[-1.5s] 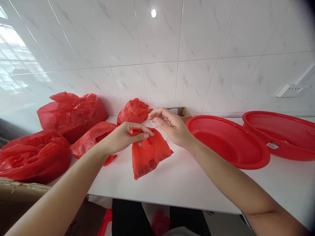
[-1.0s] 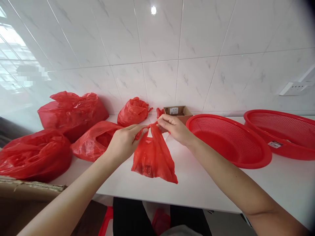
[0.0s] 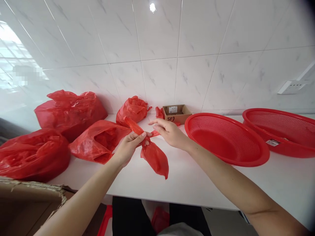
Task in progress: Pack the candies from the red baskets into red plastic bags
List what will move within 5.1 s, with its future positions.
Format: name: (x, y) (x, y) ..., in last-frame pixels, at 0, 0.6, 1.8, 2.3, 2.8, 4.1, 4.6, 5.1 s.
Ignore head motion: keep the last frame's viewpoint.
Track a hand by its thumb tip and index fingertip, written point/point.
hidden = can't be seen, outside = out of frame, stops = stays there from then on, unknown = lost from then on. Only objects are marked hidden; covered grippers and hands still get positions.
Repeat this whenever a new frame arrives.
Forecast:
red plastic bag: (155, 156) (153, 155) hidden hidden outside hidden hidden hidden
red plastic basket with label: (281, 132) (281, 132) (281, 132) hidden hidden (251, 111) (219, 131) (217, 134)
left hand: (148, 132)/(150, 141) (148, 147)/(143, 142) unknown
right hand: (154, 127)/(148, 127) (149, 142)/(145, 134) (151, 157)/(149, 160) (167, 175)/(168, 177) (166, 172)/(163, 172) (286, 139)/(290, 138) (237, 157)/(238, 154) (217, 175)/(223, 170)

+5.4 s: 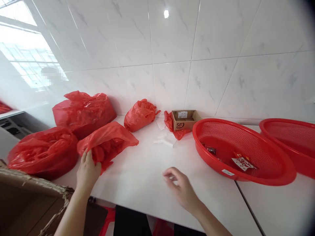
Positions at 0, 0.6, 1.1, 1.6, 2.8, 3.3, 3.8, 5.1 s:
red plastic bag: hidden (121, 159) (168, 163) (175, 172) (196, 191) hidden hidden (196, 188)
white and red candy packet: (243, 163) (243, 163) (243, 163) (243, 163) (243, 163) (243, 161) (235, 148) (209, 179)
left hand: (99, 158)/(92, 150) (107, 167)/(105, 156) (115, 157)/(111, 145) (157, 188)/(161, 189) unknown
right hand: (167, 178)/(164, 179) (127, 155)/(128, 157) (183, 149)/(183, 152) (213, 165)/(213, 169) (228, 212)/(215, 192) (240, 162)/(237, 153) (229, 156)/(221, 149) (221, 158)/(219, 157)

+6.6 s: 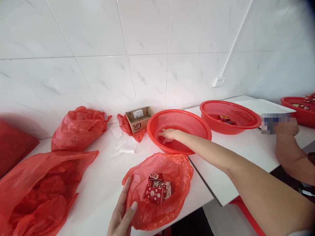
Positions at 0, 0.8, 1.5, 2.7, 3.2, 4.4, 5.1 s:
red plastic bag: (158, 192) (156, 187) (156, 188) (152, 190) (131, 180) (134, 192) (133, 174)
left hand: (134, 196)/(129, 176) (132, 192)/(127, 174) (132, 194)/(127, 176) (120, 205)/(113, 193) (73, 182)/(67, 177) (128, 140)/(133, 154) (117, 159)/(120, 160)
right hand: (165, 143)/(160, 139) (161, 141)/(160, 142) (169, 136)/(170, 135) (187, 152)/(178, 146) (188, 130)/(179, 121) (123, 147)/(111, 139) (126, 146)/(117, 147)

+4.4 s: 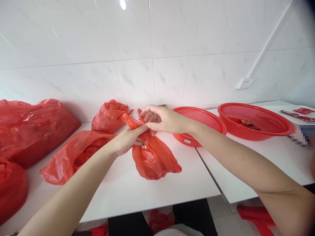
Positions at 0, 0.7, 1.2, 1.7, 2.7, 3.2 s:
red plastic bag: (154, 157) (152, 150) (149, 154) (162, 147) (146, 150) (151, 168)
left hand: (152, 122)/(154, 134) (141, 137)/(144, 138) (145, 137)/(151, 132) (140, 143)/(149, 151) (150, 141)/(149, 142) (146, 146)/(148, 144)
right hand: (149, 126)/(142, 119) (149, 129)/(142, 129) (160, 127)/(157, 129) (169, 120)/(167, 122) (155, 143)/(154, 141) (153, 153)/(151, 148)

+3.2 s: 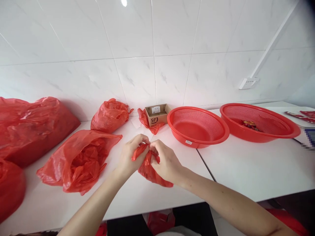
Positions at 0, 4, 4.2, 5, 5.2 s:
red plastic bag: (152, 170) outside stops
red plastic bag: hidden hidden hidden (63, 147) (126, 167)
right hand: (154, 155)/(152, 149) (152, 177)/(152, 180) (153, 177)/(151, 181) (152, 176)/(152, 182) (145, 184)/(148, 162)

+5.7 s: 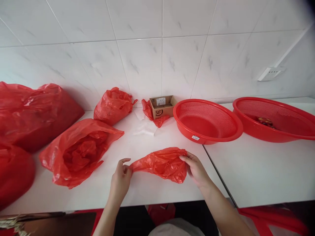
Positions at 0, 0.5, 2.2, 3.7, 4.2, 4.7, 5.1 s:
red plastic bag: (162, 164) (158, 183) (176, 153) hidden hidden hidden (164, 175)
red plastic basket: (275, 119) (275, 119) hidden (204, 127) stops
red and yellow wrapped candies: (265, 121) (265, 121) (265, 121) (265, 121) (205, 131) (203, 121) (167, 168)
left hand: (131, 168)/(130, 162) (137, 164)/(139, 167) (153, 135)/(152, 136) unknown
right hand: (181, 155)/(178, 157) (180, 156)/(184, 161) unknown

